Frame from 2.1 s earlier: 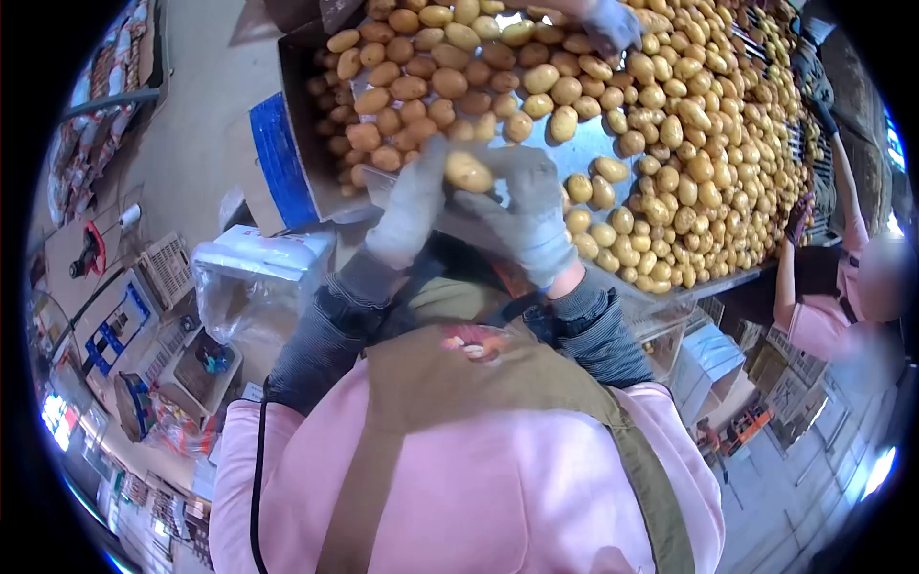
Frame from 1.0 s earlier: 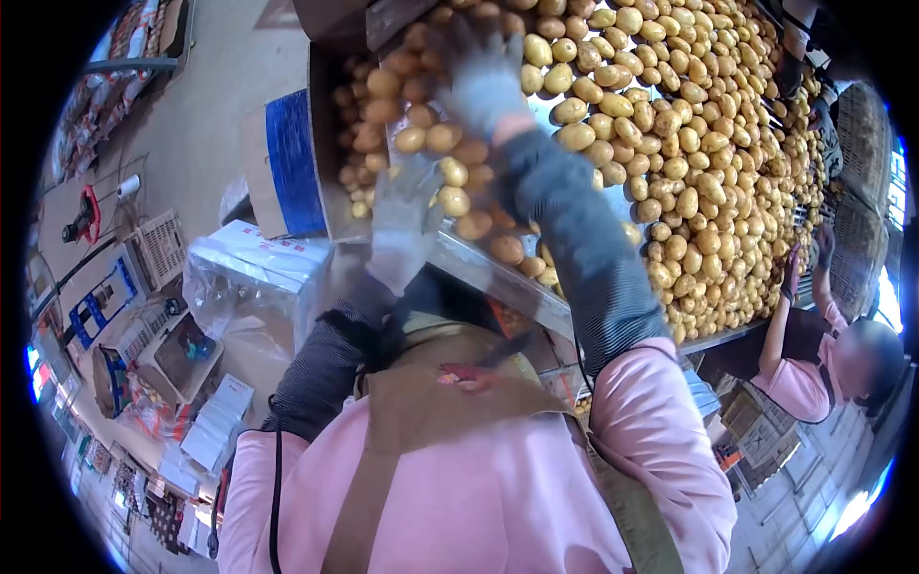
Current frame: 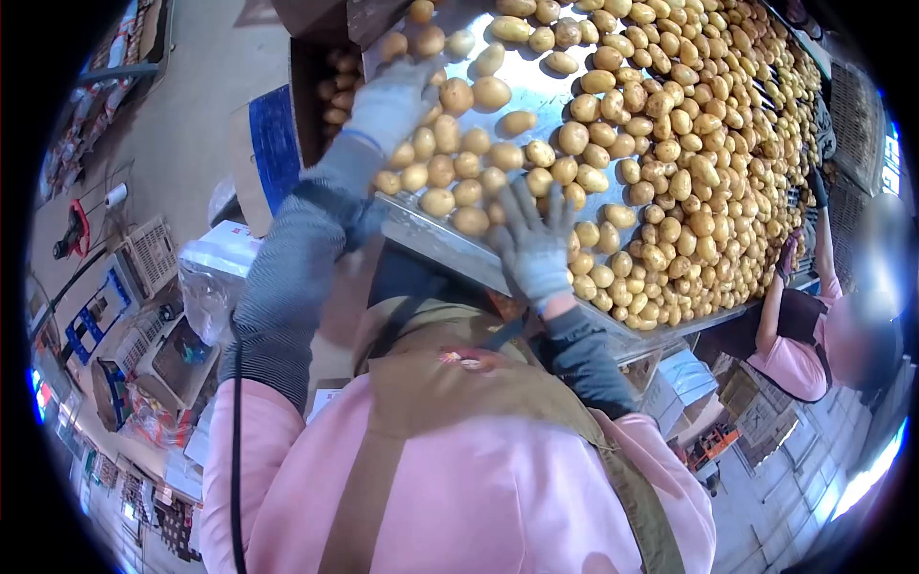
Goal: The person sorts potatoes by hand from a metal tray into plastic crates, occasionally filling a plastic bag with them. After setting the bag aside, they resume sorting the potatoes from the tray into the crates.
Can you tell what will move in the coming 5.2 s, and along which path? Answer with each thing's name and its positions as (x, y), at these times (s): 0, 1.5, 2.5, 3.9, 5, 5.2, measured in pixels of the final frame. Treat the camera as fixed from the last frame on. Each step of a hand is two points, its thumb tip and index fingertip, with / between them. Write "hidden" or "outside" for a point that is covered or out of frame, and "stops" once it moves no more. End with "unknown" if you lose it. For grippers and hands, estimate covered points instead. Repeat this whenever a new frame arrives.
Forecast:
left hand: (435, 90)/(439, 60) (442, 249)/(458, 222) (500, 285)/(514, 260) (444, 204)/(435, 185) (411, 204)/(419, 183) (445, 227)/(450, 212)
right hand: (501, 230)/(505, 193) (518, 80)/(534, 54) (570, 346)/(575, 322) (600, 406)/(612, 409) (518, 231)/(538, 183) (487, 234)/(518, 178)

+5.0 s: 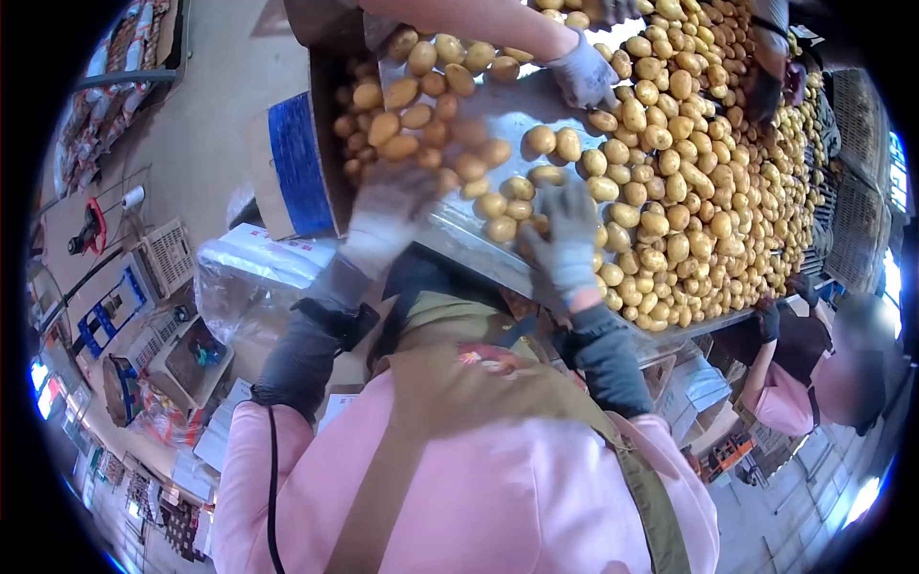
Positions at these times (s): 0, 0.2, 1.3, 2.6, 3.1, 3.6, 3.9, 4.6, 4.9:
handful of small potatoes: hidden hidden (612, 193) (599, 257) (606, 258) (620, 326) (607, 398) (607, 371) (566, 385)
left hand: (424, 201)/(432, 182) (456, 223)/(461, 210) (459, 178)/(456, 174) (589, 90)/(584, 74) (607, 239)/(614, 201) (620, 305)/(629, 287) (613, 196)/(626, 182) (621, 374)/(636, 357) (588, 183)/(590, 165)
right hand: (527, 227)/(544, 182) (497, 232)/(526, 177) (568, 212)/(571, 198) (598, 248)/(596, 225) (592, 258)/(621, 222) (639, 326)/(624, 299) (625, 392)/(616, 380) (624, 373)/(615, 355) (578, 386)/(570, 385)

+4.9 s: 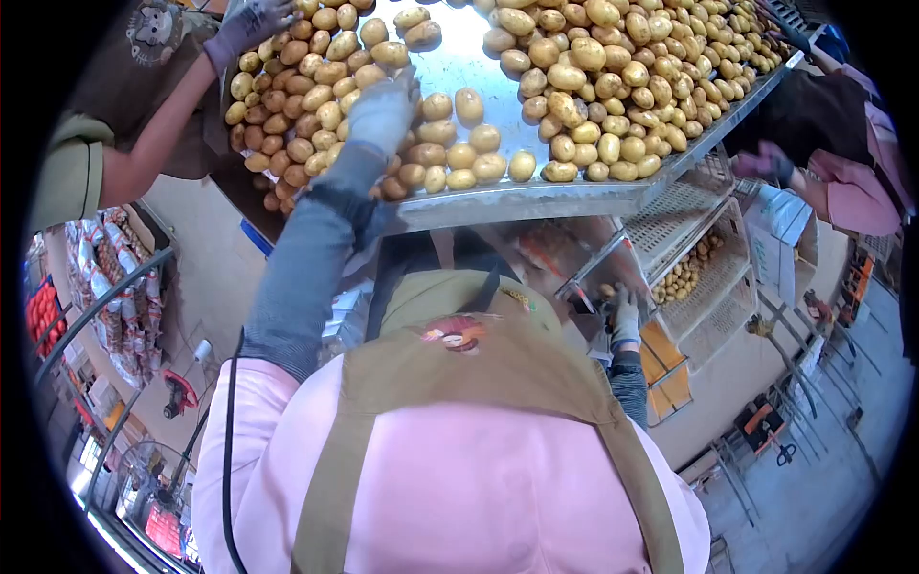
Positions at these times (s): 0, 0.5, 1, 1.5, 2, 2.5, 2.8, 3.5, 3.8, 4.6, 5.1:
handful of small potatoes: hidden hidden hidden hidden hidden hidden hidden hidden hidden (403, 197) (487, 188)
left hand: (417, 93)/(410, 80) (348, 97)/(344, 78) (348, 131)/(350, 130) (462, 229)/(482, 190) (397, 243)/(406, 231) (313, 209)/(293, 208) (303, 208)/(291, 201) (286, 191)/(262, 185) (307, 150)/(299, 134) (260, 115)/(260, 107) (334, 96)/(326, 91)
right hand: (620, 286)/(613, 289) (712, 296)/(713, 290) (358, 67)/(354, 57) (515, 241)/(519, 200) (626, 251)/(620, 247) (375, 192)/(347, 169) (343, 108)/(325, 87) (385, 185)/(370, 158) (311, 100)/(310, 88) (385, 202)/(379, 179) (484, 179)/(470, 146)

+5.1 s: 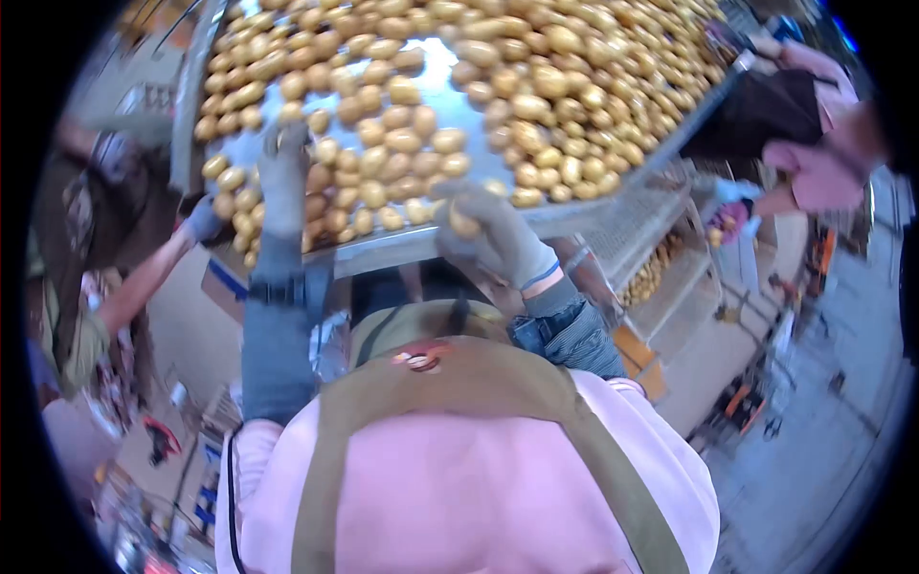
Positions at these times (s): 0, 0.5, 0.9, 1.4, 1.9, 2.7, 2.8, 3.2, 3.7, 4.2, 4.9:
cardboard box with clear plastic liner: (330, 342) (330, 342) (330, 342) (257, 393) (281, 384) (260, 346) (252, 323) (230, 251) (238, 259) (212, 245) (212, 245)
handful of small potatoes: (464, 222) (561, 290) hidden hidden hidden hidden hidden hidden hidden hidden hidden
handful of small potatoes: hidden hidden hidden hidden hidden hidden hidden hidden (343, 35) (326, 53) (431, 160)
left hand: (308, 135)/(299, 130) (559, 297)/(579, 264) (309, 262)/(300, 246) (299, 370)/(288, 366) (336, 363)/(336, 369) (336, 313)/(335, 312) (345, 299)/(343, 300) (337, 271)/(330, 259) (312, 297)/(316, 294) (235, 136)/(245, 127) (403, 78)/(391, 59)
right hand: (461, 215)/(445, 183) (590, 259)/(567, 247) (601, 264)/(604, 257) (328, 111)/(315, 79) (239, 59)/(240, 35) (351, 81)/(336, 48) (342, 62)/(336, 42) (339, 105)/(328, 86) (357, 23)/(346, 10) (318, 62)/(307, 49) (416, 169)/(426, 120)

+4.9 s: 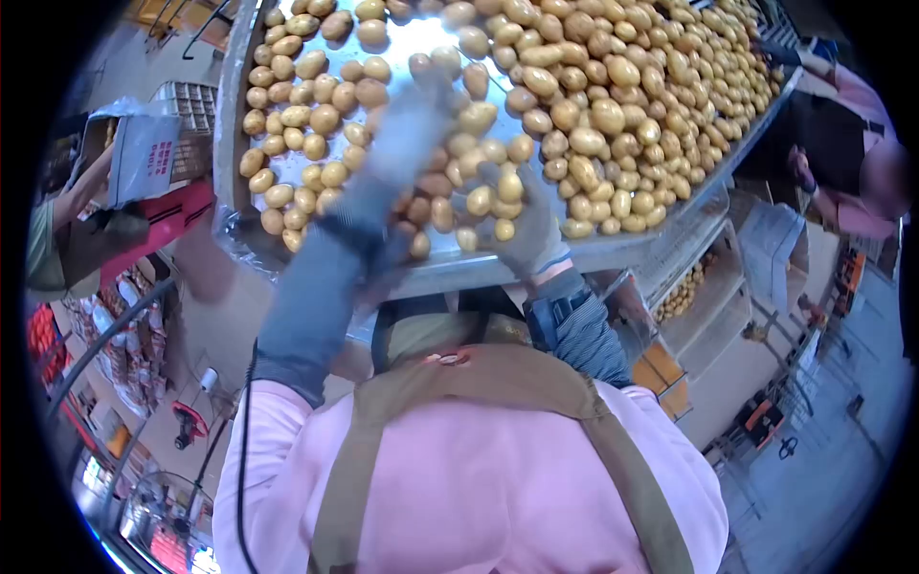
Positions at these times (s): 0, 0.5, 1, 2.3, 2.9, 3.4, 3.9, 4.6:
handful of small potatoes: (495, 204) (610, 305) (603, 345) (601, 296) hidden hidden hidden hidden
left hand: (464, 109)/(450, 85) (462, 184)/(461, 183) (616, 250)/(635, 225) (585, 306)/(608, 264) (453, 252)/(457, 237) (446, 233)/(444, 213) (401, 264)/(397, 246) (314, 237)/(321, 229)
right hand: (480, 212)/(491, 161) (625, 291)/(600, 278) (595, 340)/(594, 323) (590, 294)/(598, 267) (511, 176)/(512, 157) (617, 288)/(620, 283) (592, 281)/(594, 261) (466, 216)/(451, 196)

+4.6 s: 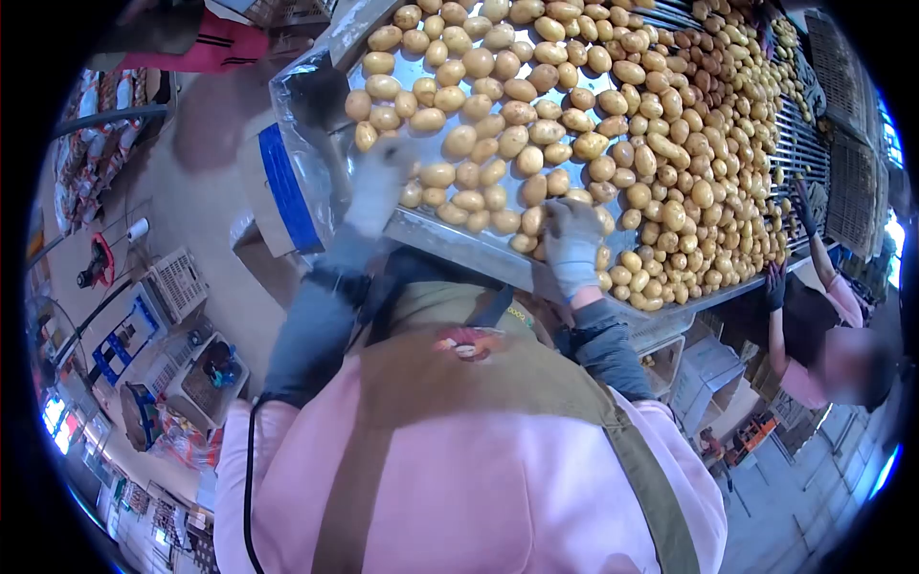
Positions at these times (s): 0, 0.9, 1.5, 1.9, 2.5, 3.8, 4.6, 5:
cardboard box with clear plastic liner: (304, 165) (312, 158) (301, 144) stops
left hand: (410, 148)/(412, 146) (327, 136)/(322, 132) (371, 139)/(365, 112) (356, 112)/(352, 108) (375, 109)/(357, 95) (378, 100)/(359, 87) (429, 58)/(432, 44) (410, 105)/(407, 111)
right hand: (545, 222)/(546, 198) (461, 162)/(457, 133) (394, 163)/(389, 130) (404, 214)/(397, 186) (471, 206)/(465, 172) (524, 45)/(547, 26) (516, 129)/(519, 95) (508, 155)/(516, 128)

